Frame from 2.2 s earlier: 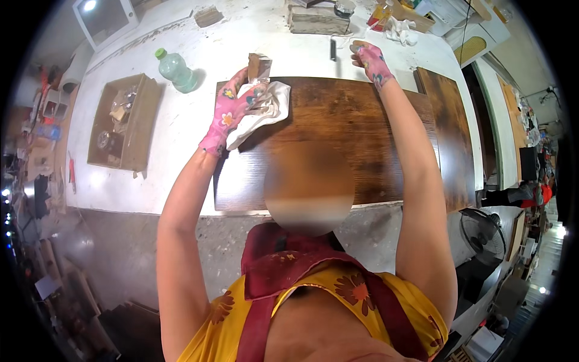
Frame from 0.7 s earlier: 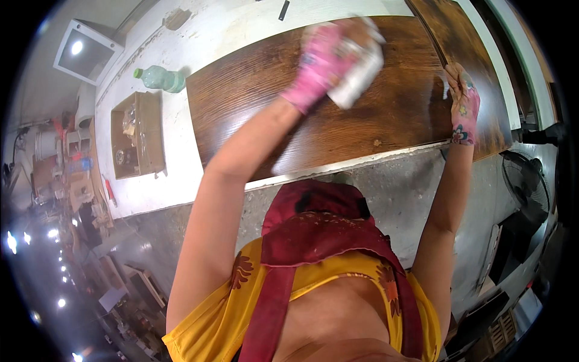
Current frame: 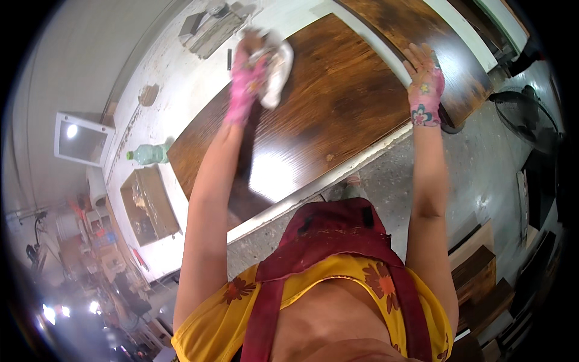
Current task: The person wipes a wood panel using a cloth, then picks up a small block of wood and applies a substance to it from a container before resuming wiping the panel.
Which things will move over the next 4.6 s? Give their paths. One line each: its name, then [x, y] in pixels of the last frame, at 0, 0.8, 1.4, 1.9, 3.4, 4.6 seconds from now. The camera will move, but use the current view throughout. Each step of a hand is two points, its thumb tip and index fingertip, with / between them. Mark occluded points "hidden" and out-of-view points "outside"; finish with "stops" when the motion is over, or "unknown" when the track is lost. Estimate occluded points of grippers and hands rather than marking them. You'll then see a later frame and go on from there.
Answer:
white cloth: [278, 71] [337, 202] [283, 201] [303, 204] [289, 192] [285, 191]
small sanding block: [255, 41] [364, 191] [282, 136] [209, 213] [365, 11] [427, 112]
left hand: [264, 58]/[247, 39] [346, 207]/[375, 171] [289, 177]/[268, 129] [265, 184]/[269, 165] [292, 200]/[288, 178] [283, 197]/[281, 175]
right hand: [430, 50]/[422, 45] [453, 148]/[444, 113] [288, 154]/[287, 121] [220, 217]/[199, 198] [353, 7]/[358, 0] [425, 124]/[433, 104]

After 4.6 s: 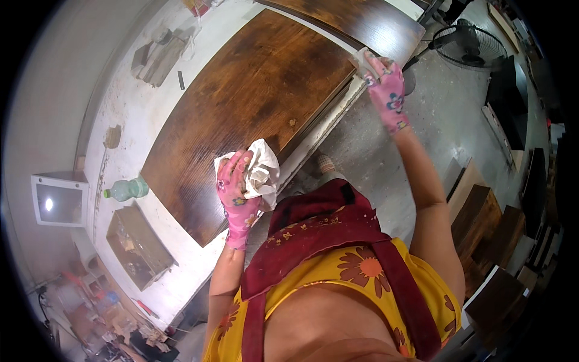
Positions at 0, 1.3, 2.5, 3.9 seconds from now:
white cloth: [259, 172] [180, 143] [181, 134] [174, 135]
small sanding block: [364, 63] [335, 85] [353, 68] [340, 81]
dark brown wood panel: [244, 118] [251, 124] [253, 130] [243, 132]
left hand: [259, 180]/[250, 156] [175, 145]/[160, 125] [175, 135]/[161, 119] [168, 143]/[155, 127]
right hand: [366, 74]/[366, 54] [340, 100]/[328, 87] [350, 93]/[349, 77] [337, 95]/[332, 85]

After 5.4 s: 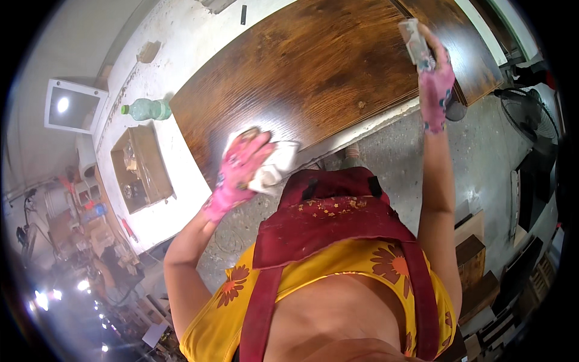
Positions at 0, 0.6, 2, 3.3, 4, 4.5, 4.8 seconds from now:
white cloth: [275, 163] [256, 57] [178, 138] [220, 137] [328, 139] [347, 36] [358, 126]
small sanding block: [413, 40] [432, 39] [372, 19] [420, 46] [429, 52] [439, 49] [443, 51]
dark brown wood panel: [299, 86] [299, 86] [280, 86] [298, 90] [298, 85] stops
left hand: [277, 174]/[274, 143] [241, 55]/[240, 35] [163, 137]/[162, 130] [216, 137]/[197, 113] [325, 145]/[331, 106] [361, 24]/outside [377, 155]/[413, 130]
right hand: [422, 50]/[426, 30] [434, 48]/[445, 34] [379, 27]/[386, 5] [431, 53]/[432, 31] [431, 51]/[440, 41] [445, 52]/[449, 47] [448, 55]/[451, 51]

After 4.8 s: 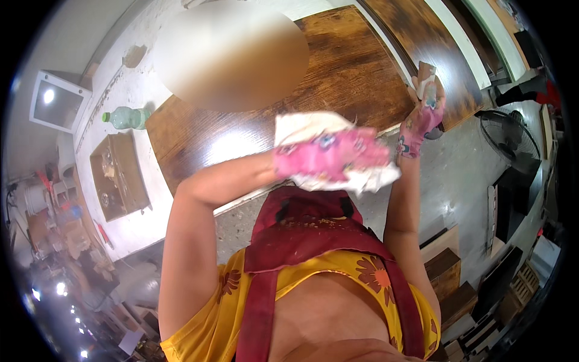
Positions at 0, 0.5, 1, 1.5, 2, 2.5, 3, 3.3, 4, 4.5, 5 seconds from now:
white cloth: [333, 152] [266, 62] [296, 115] [278, 102] [290, 126] [292, 118] [299, 116] [301, 115] [303, 113] stops
small sanding block: [426, 80] [422, 81] [321, 52] [184, 214] [151, 110] [305, 19] [359, 8] [389, 48] [419, 102] [356, 4] [427, 128]
left hand: [351, 181]/[387, 158] [278, 48]/[274, 22] [337, 112]/[346, 80] [288, 162]/[283, 134] [327, 117]/[326, 84] [319, 110]/[333, 74] [310, 109]/[327, 73] [308, 109]/[326, 72] [310, 103]/[324, 71] [305, 105]/[322, 74] [305, 97]/[320, 69]
right hand: [430, 84]/[434, 79] [426, 87]/[433, 79] [330, 64]/[326, 40] [194, 209]/[184, 214] [152, 112]/[147, 106] [304, 19]/[305, 13] [370, 13]/outside [398, 55]/[390, 39] [428, 113]/[419, 92] [370, 14]/outside [442, 146]/[433, 123]

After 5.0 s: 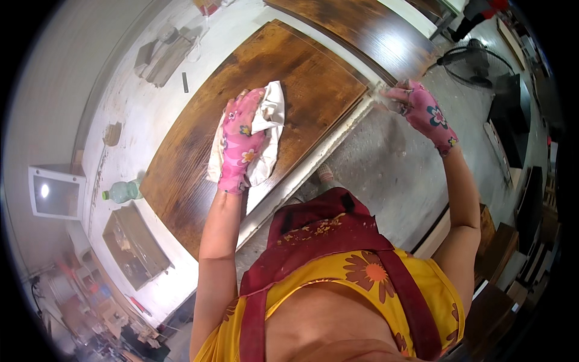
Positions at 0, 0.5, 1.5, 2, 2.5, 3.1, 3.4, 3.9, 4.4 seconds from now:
white cloth: [262, 131] [261, 132] [263, 130] [265, 130] [180, 145] [187, 157] [188, 159] [183, 143] [177, 140]
small sanding block: [384, 97] [310, 154] [362, 81] [356, 90] [341, 109] [193, 268] [250, 206] [223, 234] [287, 150]
dark brown wood panel: [249, 131] [242, 132] [243, 133] [240, 138] [249, 135] [254, 139] [253, 142] [247, 142] [243, 132]
left hand: [261, 120]/[263, 91] [260, 122]/[260, 93] [261, 119]/[263, 91] [260, 120]/[265, 90] [180, 141]/[171, 122] [178, 146]/[167, 121] [176, 145]/[166, 121] [177, 140]/[168, 121] [172, 142]/[163, 122]
right hand: [406, 106]/[387, 90] [314, 167]/[324, 152] [369, 94]/[367, 78] [346, 116]/[342, 105] [347, 124]/[332, 109] [205, 273]/[199, 266] [262, 215]/[257, 196] [236, 238]/[226, 235] [302, 161]/[293, 144]

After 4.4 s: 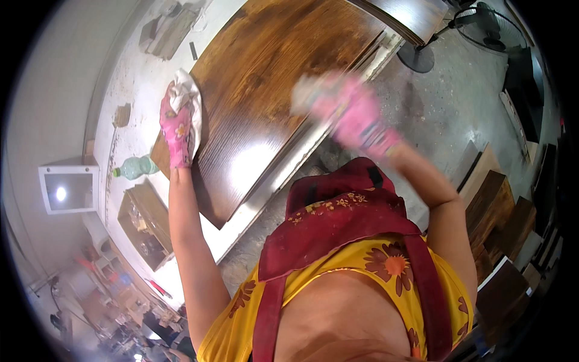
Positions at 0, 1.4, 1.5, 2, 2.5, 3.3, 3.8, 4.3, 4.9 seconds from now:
white cloth: [188, 104] [348, 79] [314, 99] [242, 39] [333, 61] [213, 131] [204, 242] [173, 181] [180, 228]
small sanding block: [308, 94] [404, 22] [392, 19] [362, 8] [384, 6] [219, 23] [225, 25] [235, 22] [255, 41]
dark brown wood panel: [258, 95] [258, 91] [258, 91] [258, 91] [258, 91] [224, 139] [228, 136] [226, 127] [229, 128]
left hand: [183, 106]/[172, 87] [353, 93]/[365, 50] [318, 113]/[300, 70] [239, 31]/[222, 20] [369, 51]/[362, 18] [227, 112]/[197, 93] [204, 240]/[182, 241] [166, 171]/[151, 162] [167, 222]/[157, 221]
right hand: [325, 104]/[314, 87] [409, 28]/[406, 14] [400, 24]/[396, 11] [366, 20]/[368, 4] [380, 28]/[393, 6] [230, 25]/[220, 14] [219, 27]/[219, 15] [231, 22]/[233, 10] [268, 40]/[262, 19]

